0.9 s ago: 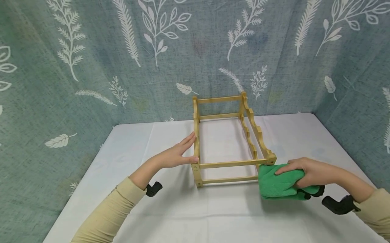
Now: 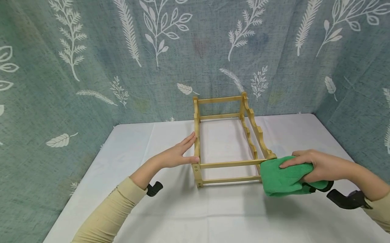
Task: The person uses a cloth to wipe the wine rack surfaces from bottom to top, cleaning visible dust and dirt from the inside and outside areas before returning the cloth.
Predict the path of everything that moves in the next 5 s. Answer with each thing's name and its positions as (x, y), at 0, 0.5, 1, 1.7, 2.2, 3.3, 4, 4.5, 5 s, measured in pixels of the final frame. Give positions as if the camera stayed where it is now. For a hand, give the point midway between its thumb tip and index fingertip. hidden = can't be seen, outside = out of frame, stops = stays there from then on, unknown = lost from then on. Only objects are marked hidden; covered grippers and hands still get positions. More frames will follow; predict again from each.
green cloth with black trim: (292, 177) (267, 175) (226, 176) (224, 176) (266, 175) (215, 176) (201, 185) (201, 198) (197, 184)
right hand: (282, 174) (260, 170) (218, 173) (217, 172) (257, 172) (206, 171) (193, 177) (193, 189) (191, 175)

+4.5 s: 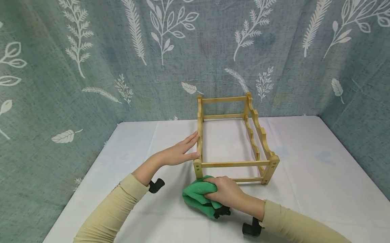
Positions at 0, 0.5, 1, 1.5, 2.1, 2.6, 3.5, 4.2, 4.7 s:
green cloth with black trim: (204, 198) (200, 184) (201, 198) (233, 180) (288, 175) (303, 164) (258, 123) (217, 129) (213, 133)
wooden wine rack: (231, 142) (231, 142) (231, 142) (231, 142) (231, 142) (232, 143) (235, 151) (234, 154) (235, 157)
right hand: (196, 189) (194, 175) (194, 188) (226, 168) (281, 161) (298, 151) (251, 113) (210, 123) (202, 130)

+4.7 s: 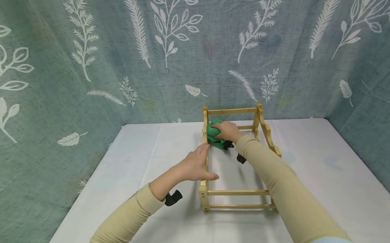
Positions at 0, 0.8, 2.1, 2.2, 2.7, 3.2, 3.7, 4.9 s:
green cloth with black trim: (218, 135) (243, 132) (227, 141) (228, 141) (226, 142) (227, 134) (243, 132) (223, 132)
right hand: (206, 132) (235, 131) (216, 139) (216, 140) (214, 141) (217, 134) (236, 130) (216, 130)

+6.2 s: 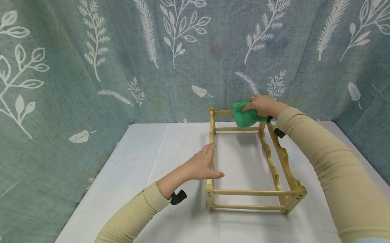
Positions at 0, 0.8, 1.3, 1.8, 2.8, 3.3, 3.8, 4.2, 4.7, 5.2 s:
green cloth with black trim: (249, 115) (234, 115) (245, 113) (229, 115) (267, 108) (297, 125) (312, 158) (311, 166) (314, 165) (314, 165)
left hand: (212, 158) (211, 158) (212, 158) (210, 158) (210, 157) (211, 157) (204, 161) (204, 173) (203, 179) (196, 176)
right hand: (241, 112) (228, 115) (237, 112) (222, 114) (259, 103) (289, 122) (303, 154) (302, 160) (277, 155) (269, 158)

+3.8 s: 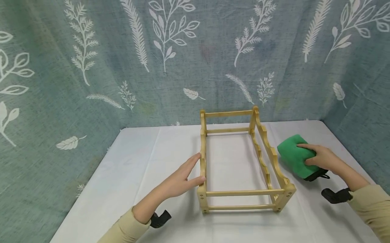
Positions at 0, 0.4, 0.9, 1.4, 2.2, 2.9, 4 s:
wooden wine rack: (238, 161) (238, 161) (238, 161) (235, 159) (220, 153) (219, 153) hidden
left hand: (196, 164) (196, 176) (195, 182) (188, 179) (159, 146) (217, 183) unknown
right hand: (293, 154) (292, 159) (268, 155) (260, 158) (232, 162) (254, 123) unknown

